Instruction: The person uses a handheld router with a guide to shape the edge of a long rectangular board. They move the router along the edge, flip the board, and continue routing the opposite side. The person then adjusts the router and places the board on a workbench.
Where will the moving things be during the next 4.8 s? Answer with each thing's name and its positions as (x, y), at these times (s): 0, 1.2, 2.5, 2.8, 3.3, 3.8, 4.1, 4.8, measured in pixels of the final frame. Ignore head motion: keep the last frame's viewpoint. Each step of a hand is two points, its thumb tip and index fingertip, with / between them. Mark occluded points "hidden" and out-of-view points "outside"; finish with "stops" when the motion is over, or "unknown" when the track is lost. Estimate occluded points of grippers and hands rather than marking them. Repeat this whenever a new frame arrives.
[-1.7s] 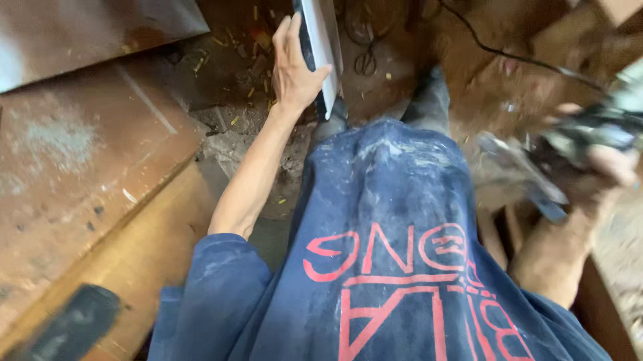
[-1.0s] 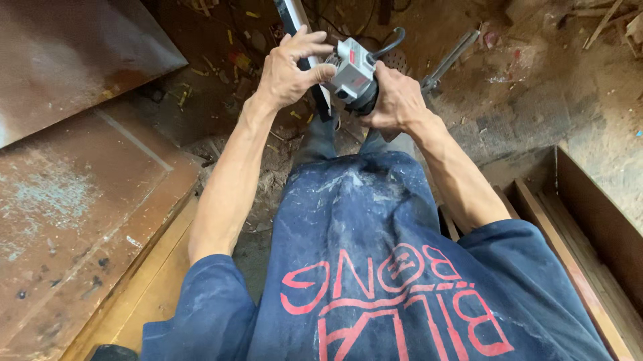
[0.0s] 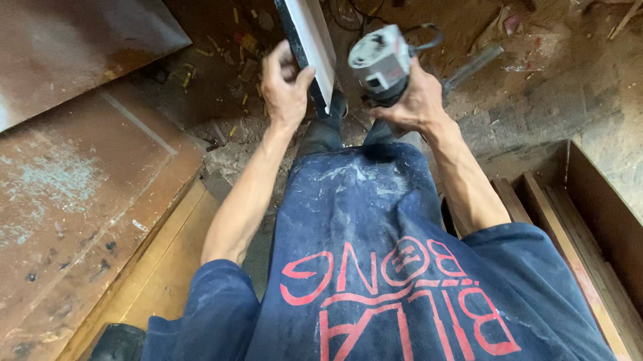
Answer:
grey handheld router with guide: (383, 66) (352, 154) (347, 142) (346, 140) (347, 138) (348, 133) (350, 128) (354, 127)
long board with black edge: (311, 48) (313, 42) (317, 34) stops
left hand: (311, 73)/(288, 48) (319, 78)/(306, 62) (322, 82)/(314, 69) (321, 81)/(314, 69) (323, 65)/(309, 48) (316, 58)/(314, 51) (316, 60)/(316, 54) (324, 26)/(315, 23)
right hand: (374, 115)/(400, 59) (329, 151)/(358, 126) (319, 142)/(353, 108) (325, 137)/(353, 106) (320, 136)/(352, 102) (335, 126)/(356, 97) (338, 119)/(355, 91) (315, 131)/(360, 89)

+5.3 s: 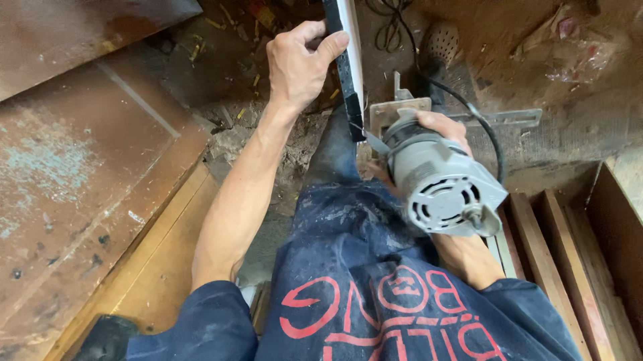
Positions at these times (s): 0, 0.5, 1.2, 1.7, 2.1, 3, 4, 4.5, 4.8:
grey handheld router with guide: (434, 170) (384, 161) (380, 131) (465, 163) (388, 191) (485, 116) (455, 136) (379, 177) (380, 177)
long board with black edge: (348, 60) (342, 46) (338, 39) (338, 63) (340, 45) (330, 35) (343, 42) (352, 43) (354, 43)
left hand: (345, 37)/(334, 25) (346, 31)/(335, 21) (342, 45)/(333, 38) (329, 67)/(317, 47) (337, 103)/(323, 64) (339, 96)/(322, 85) (336, 78)/(332, 76) (343, 84)/(338, 75) (347, 88)/(340, 78)
right hand: (373, 167)/(425, 119) (351, 163)/(383, 122) (337, 138)/(373, 86) (377, 152)/(435, 100) (374, 179)/(403, 162) (405, 118)/(462, 85) (386, 140)/(437, 91) (360, 165)/(393, 146) (347, 166)/(392, 147)

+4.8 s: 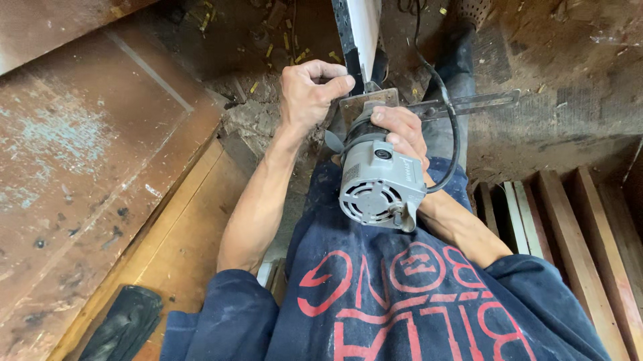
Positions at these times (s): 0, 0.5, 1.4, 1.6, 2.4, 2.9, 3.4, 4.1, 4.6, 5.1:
grey handheld router with guide: (378, 165) (373, 158) (377, 151) (376, 144) (421, 62) (432, 172) (373, 178) (368, 167) (365, 161) (372, 163)
long board with black edge: (358, 38) (356, 36) (360, 39) (361, 37) (361, 113) (360, 63) (357, 53) (359, 47) stops
left hand: (349, 81)/(342, 72) (347, 82)/(344, 77) (342, 71)/(346, 75) (336, 67)/(345, 80) (352, 103)/(348, 90) (349, 96)/(344, 84) (345, 94)/(341, 88) (319, 79)/(342, 86) (318, 83)/(344, 88) outside/(321, 15)
right hand: (346, 156)/(391, 136) (345, 150)/(388, 126) (359, 139)/(390, 119) (371, 127)/(389, 110) (358, 59)/(389, 14) (368, 159)/(421, 116) (367, 162)/(389, 149) (367, 146)/(381, 134) (367, 139)/(380, 128) (368, 142)/(385, 132)

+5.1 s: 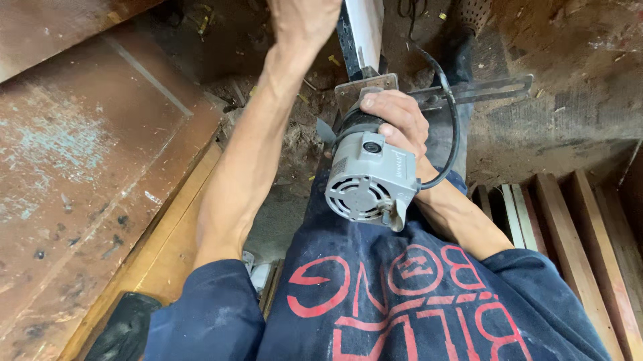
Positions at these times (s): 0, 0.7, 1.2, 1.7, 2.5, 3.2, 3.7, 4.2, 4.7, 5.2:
grey handheld router with guide: (370, 158) (376, 124) (486, 165) (486, 143) (387, 250) (352, 238) (353, 233) (352, 197) (342, 161) outside
long board with black edge: (361, 35) hidden hidden (297, 94) (347, 96) (353, 71) (339, 38) (336, 32) (333, 29) (356, 92)
right hand: (366, 137)/(381, 125) (363, 115)/(394, 85) (410, 158)/(459, 121) (413, 155)/(454, 122) (376, 225)/(393, 223) (351, 210)/(362, 212) (348, 207)/(362, 204) (331, 182)/(368, 170) (295, 158)/(329, 135) (283, 46)/outside

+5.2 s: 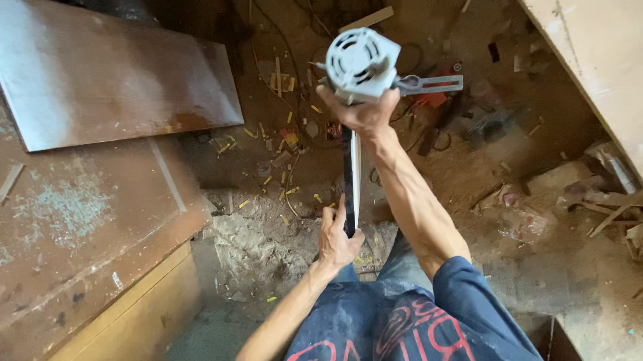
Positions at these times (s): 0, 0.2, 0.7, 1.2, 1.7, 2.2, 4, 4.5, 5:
grey handheld router with guide: (362, 66) (408, 90) (418, 178) (389, 182) (372, 189) (366, 189) hidden hidden (516, 110)
long board with black edge: (352, 150) (349, 138) (342, 186) (334, 179) (336, 141) (353, 106) (315, 152) (310, 156) (314, 145)
left hand: (357, 233)/(341, 193) (365, 224)/(345, 193) (346, 172)/(335, 162) (357, 188)/(339, 155) (355, 184)/(347, 161) (351, 170)/(355, 166) (278, 172)/(273, 157) (282, 192)/(272, 163) (294, 180)/(288, 163)
right hand: (328, 95)/(342, 64) (365, 120)/(388, 91) (391, 203)/(422, 171) (379, 216)/(400, 179) (376, 223)/(389, 187) (370, 221)/(384, 185) unknown

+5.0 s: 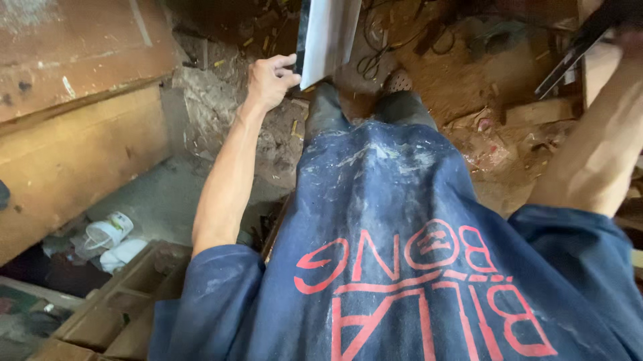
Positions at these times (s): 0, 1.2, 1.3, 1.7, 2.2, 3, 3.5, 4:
grey handheld router with guide: (593, 35) (385, 91) (386, 90) (406, 78) (386, 89) (387, 93) (427, 147) (382, 141)
long board with black edge: (328, 38) outside outside outside outside outside (392, 23) (400, 15)
left hand: (296, 78)/(292, 55) (370, 67)/(364, 51) (371, 72)/(363, 54) (362, 58)/(357, 52) (384, 63)/(379, 58) (387, 67)/(374, 65) (378, 65)/(378, 32) (384, 63)/(378, 38)
right hand: (617, 24)/outside (381, 126)/(404, 92) (380, 126)/(404, 91) (391, 116)/(420, 84) (383, 123)/(405, 93) (383, 126)/(406, 100) (385, 131)/(426, 104) (375, 129)/(403, 112)

